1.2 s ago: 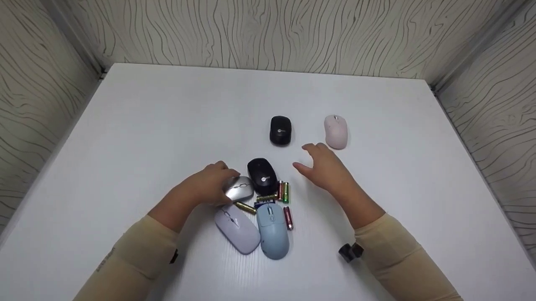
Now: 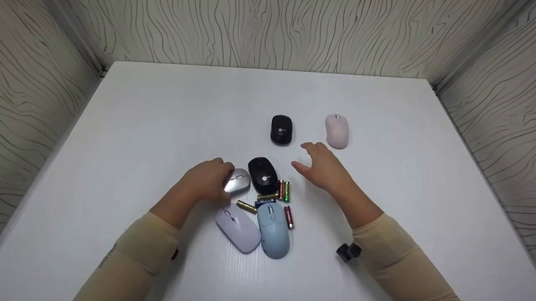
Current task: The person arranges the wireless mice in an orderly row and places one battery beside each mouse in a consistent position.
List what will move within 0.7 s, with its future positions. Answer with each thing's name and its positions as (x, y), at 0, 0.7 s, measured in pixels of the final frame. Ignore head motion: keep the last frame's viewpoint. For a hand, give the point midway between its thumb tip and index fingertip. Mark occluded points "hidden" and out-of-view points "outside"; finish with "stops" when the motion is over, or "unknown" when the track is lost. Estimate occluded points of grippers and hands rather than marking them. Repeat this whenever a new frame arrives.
silver wireless mouse: (231, 183) (228, 146)
left hand: (235, 194) (234, 157)
right hand: (304, 162) (298, 150)

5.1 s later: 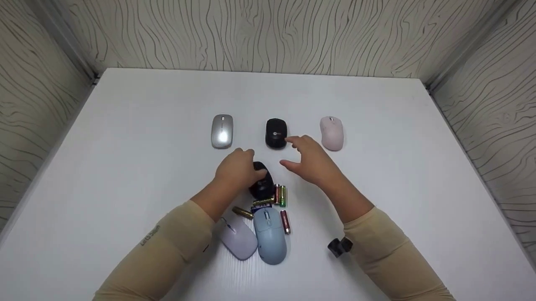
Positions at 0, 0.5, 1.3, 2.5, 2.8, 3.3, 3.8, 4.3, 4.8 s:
black wireless mouse: (260, 181) (261, 181) (255, 180) (233, 166) (221, 166) (215, 171) stops
left hand: (264, 172) (273, 183) (265, 184) (241, 175) (230, 173) (224, 175) (225, 176) (224, 179) (233, 197)
right hand: (290, 159) (290, 160) (292, 162) (282, 155) (272, 153) (264, 156) unknown

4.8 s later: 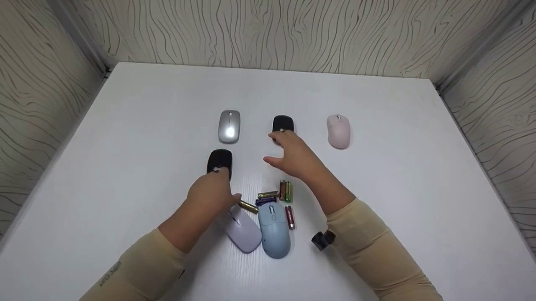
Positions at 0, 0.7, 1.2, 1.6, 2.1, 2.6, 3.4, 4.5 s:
lavender wireless mouse: (240, 228) (243, 232) (231, 228) (232, 221) (235, 205) (258, 170) (282, 151) (283, 165)
left hand: (238, 191) (252, 216) (244, 220) (242, 223) (245, 209) (269, 170) (292, 152) (294, 164)

